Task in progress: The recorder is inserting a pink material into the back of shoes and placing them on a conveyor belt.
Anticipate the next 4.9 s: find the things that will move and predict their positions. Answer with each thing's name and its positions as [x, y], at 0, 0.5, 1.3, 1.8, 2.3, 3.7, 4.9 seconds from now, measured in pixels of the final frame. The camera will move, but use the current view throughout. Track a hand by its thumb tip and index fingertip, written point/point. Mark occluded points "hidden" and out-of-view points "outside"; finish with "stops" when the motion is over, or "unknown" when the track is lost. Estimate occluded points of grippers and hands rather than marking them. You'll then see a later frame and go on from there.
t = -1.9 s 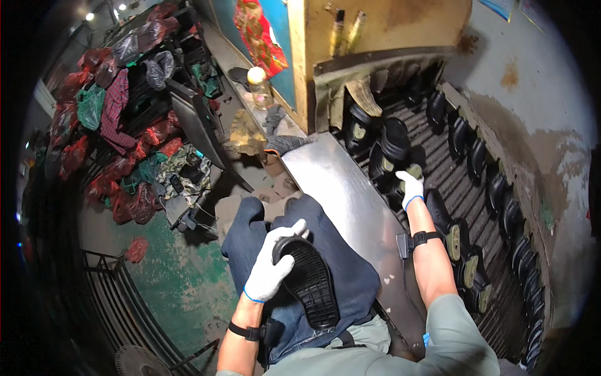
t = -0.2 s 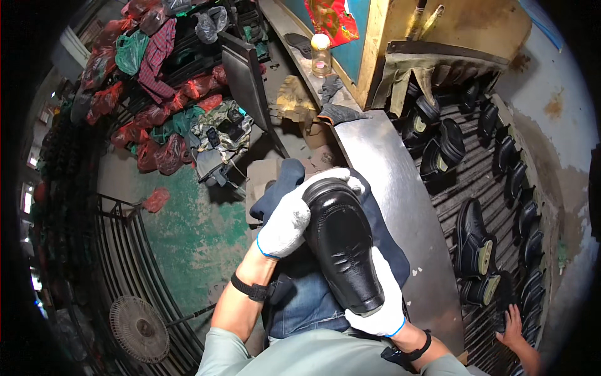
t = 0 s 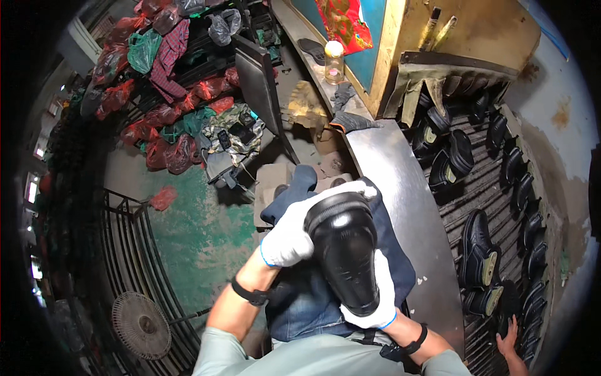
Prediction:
black rubber sole: [336, 200] [347, 250] [349, 267] [342, 234] [331, 251] [322, 230] [338, 225]
black leather shoe upper: [346, 258] [329, 202] [331, 227] [330, 206] [327, 206] [325, 273] [333, 263]
left hand: [314, 247]/[355, 189] [346, 315]/[360, 305] [335, 279]/[336, 247] [331, 249]/[309, 234] [351, 275]/[313, 236] [292, 253]/[319, 249] [312, 252]/[320, 239]
right hand: [344, 301]/[368, 256] [369, 215]/[351, 195] [368, 295]/[352, 261] [357, 244]/[360, 219] [345, 264]/[357, 226] [368, 270]/[364, 232] [349, 298]/[371, 234]

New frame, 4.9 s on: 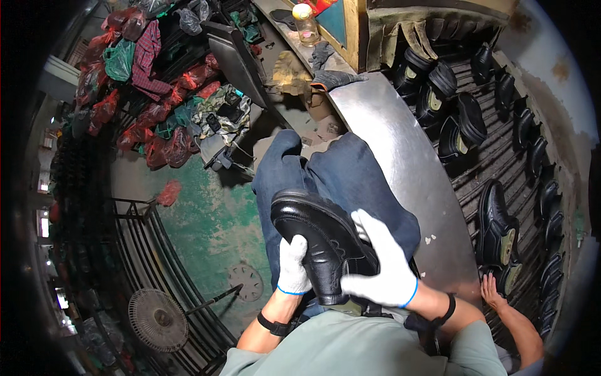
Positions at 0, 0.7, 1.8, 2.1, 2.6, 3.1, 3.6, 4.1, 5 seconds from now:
black rubber sole: [324, 205] [342, 201] hidden hidden hidden hidden hidden hidden hidden
black leather shoe upper: [319, 249] [337, 250] [485, 177] [486, 171] stops
black rubber sole: [471, 118] [471, 118] [471, 118] [467, 116] [348, 241] [341, 228] [317, 180] [315, 147] [336, 171]
black leather shoe upper: [453, 139] [453, 139] [453, 139] [458, 167] [460, 153] [443, 170] [377, 188] [348, 207] [355, 140]
left hand: [298, 237]/[310, 219] [325, 236]/[329, 211] [457, 214]/[465, 185] [465, 155]/[466, 148] [350, 225]/[340, 181] [331, 180]/[342, 161] [281, 149]/[322, 125] [283, 163]/[326, 121] [358, 280]/[394, 255]
right hand: [342, 284]/[361, 213] [355, 185]/[342, 170] [493, 180]/[503, 159] [443, 172]/[473, 159] [463, 154]/[467, 146] [467, 203]/[428, 164] [382, 269]/[408, 181] [361, 271]/[377, 206] [362, 210]/[358, 153]

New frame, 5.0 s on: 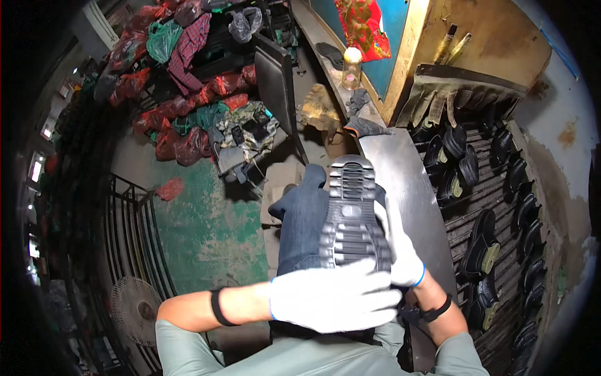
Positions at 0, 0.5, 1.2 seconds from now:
black rubber sole: [352, 221] [362, 308] [348, 260]
black leather shoe upper: [379, 200] [341, 248] [334, 198]
left hand: [357, 321]/[392, 305] [341, 315]/[354, 302] [334, 265]/[325, 237]
right hand: [369, 261]/[376, 209] [393, 328]/[368, 309] [355, 272]/[354, 243]

